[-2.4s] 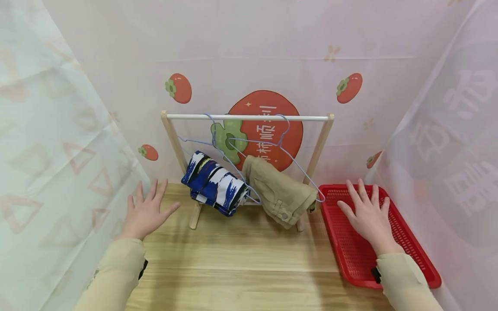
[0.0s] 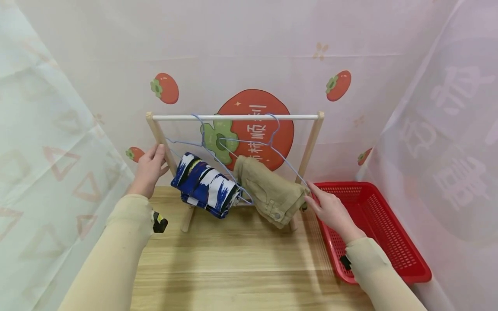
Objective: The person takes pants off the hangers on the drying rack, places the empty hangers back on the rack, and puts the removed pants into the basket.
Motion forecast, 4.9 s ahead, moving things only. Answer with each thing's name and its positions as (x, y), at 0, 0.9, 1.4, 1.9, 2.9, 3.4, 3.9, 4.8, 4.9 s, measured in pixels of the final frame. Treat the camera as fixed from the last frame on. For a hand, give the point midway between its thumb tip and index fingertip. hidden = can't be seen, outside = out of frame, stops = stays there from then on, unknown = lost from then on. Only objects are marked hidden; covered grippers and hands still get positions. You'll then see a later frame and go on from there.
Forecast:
khaki pants: (270, 193) (270, 193) (268, 190) (269, 191) (283, 203) (285, 205) (284, 208) (287, 207) (288, 207)
light blue wire hanger: (267, 160) (265, 159) (266, 159) (266, 159) (279, 163) (283, 161) (283, 164) (289, 159) (289, 160)
right hand: (303, 191) (300, 193) (297, 192) (297, 188) (318, 187) (324, 188) (327, 192) (337, 196) (337, 195)

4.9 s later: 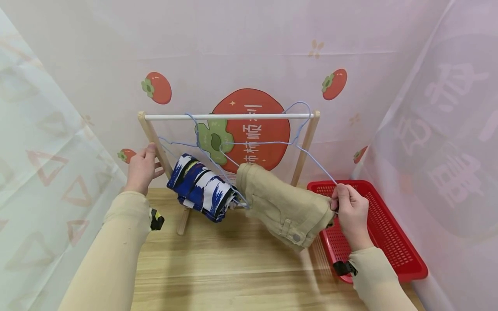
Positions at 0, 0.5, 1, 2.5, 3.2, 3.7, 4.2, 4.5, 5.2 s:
khaki pants: (286, 206) (283, 220) (283, 220) (285, 221) (290, 223) (291, 225) (294, 228) stops
light blue wire hanger: (286, 159) (281, 173) (282, 173) (286, 172) (289, 174) (290, 176) (289, 178) stops
left hand: (149, 143) (149, 143) (149, 145) (202, 186) (253, 186) (265, 172) (260, 171) (253, 174) (244, 197)
right hand: (334, 193) (329, 201) (328, 200) (331, 200) (333, 202) (336, 203) (337, 204) (339, 206) (340, 207)

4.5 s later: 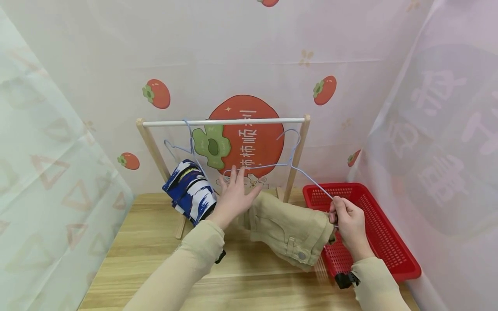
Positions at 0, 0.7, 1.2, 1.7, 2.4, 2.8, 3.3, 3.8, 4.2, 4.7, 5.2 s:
khaki pants: (288, 228) (287, 229) (289, 233) (288, 232) (284, 235) (288, 238) (287, 237) (288, 234) (288, 232) stops
left hand: (248, 176) (238, 198) (234, 185) (228, 184) (225, 182) (227, 186) (226, 192) (229, 194) (230, 195) (224, 195) (226, 195)
right hand: (331, 206) (332, 207) (334, 208) (332, 207) (328, 207) (332, 207) (331, 205) (331, 201) (330, 197) (322, 196) (321, 194)

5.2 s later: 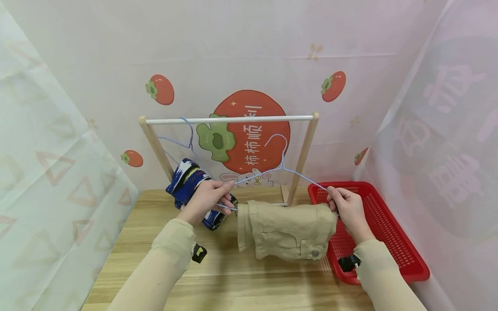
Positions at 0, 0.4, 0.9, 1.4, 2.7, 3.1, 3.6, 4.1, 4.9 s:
khaki pants: (287, 230) (287, 230) (287, 229) (286, 227) (295, 216) (299, 214) stops
light blue wire hanger: (280, 183) (280, 183) (281, 184) (281, 182) (284, 175) (287, 172) (283, 171) (284, 171) (288, 174)
left hand: (228, 192) (231, 192) (231, 191) (231, 186) (233, 184) (235, 183) (231, 183) (231, 183) (235, 186)
right hand: (326, 195) (326, 195) (326, 195) (323, 193) (260, 214) (259, 210) (270, 220) (277, 228) (295, 204)

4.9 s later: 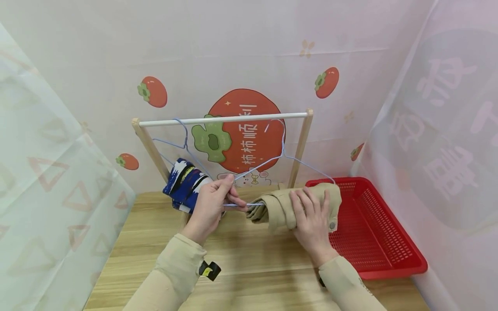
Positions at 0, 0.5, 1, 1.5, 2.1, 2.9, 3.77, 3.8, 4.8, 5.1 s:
khaki pants: (296, 208) (295, 213) (294, 211) (290, 207) (288, 202) (299, 195) (322, 198) (322, 198) (322, 204) (326, 210)
light blue wire hanger: (282, 172) (281, 176) (281, 178) (280, 176) (280, 176) (278, 177) (276, 168) (275, 166) (280, 155) (283, 165)
left hand: (231, 186) (230, 189) (231, 192) (230, 192) (229, 193) (229, 195) (217, 186) (216, 185) (220, 172) (226, 180)
right hand: (291, 202) (285, 208) (292, 203) (296, 198) (299, 193) (315, 182) (343, 185) (343, 185) (342, 190) (344, 196)

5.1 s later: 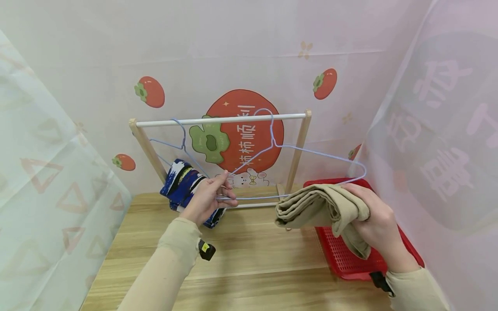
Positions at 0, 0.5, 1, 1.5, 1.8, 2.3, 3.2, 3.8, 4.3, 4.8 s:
khaki pants: (325, 211) (345, 224) (367, 224) (373, 218) (368, 211) (359, 200) (354, 203) (360, 214) (360, 224) (359, 228)
left hand: (224, 181) (224, 186) (222, 207) (223, 250) (226, 259) (224, 271) (221, 287) (217, 284) stops
right hand: (343, 197) (360, 211) (386, 212) (391, 206) (383, 199) (370, 191) (350, 199) (344, 209) (343, 223) (343, 240)

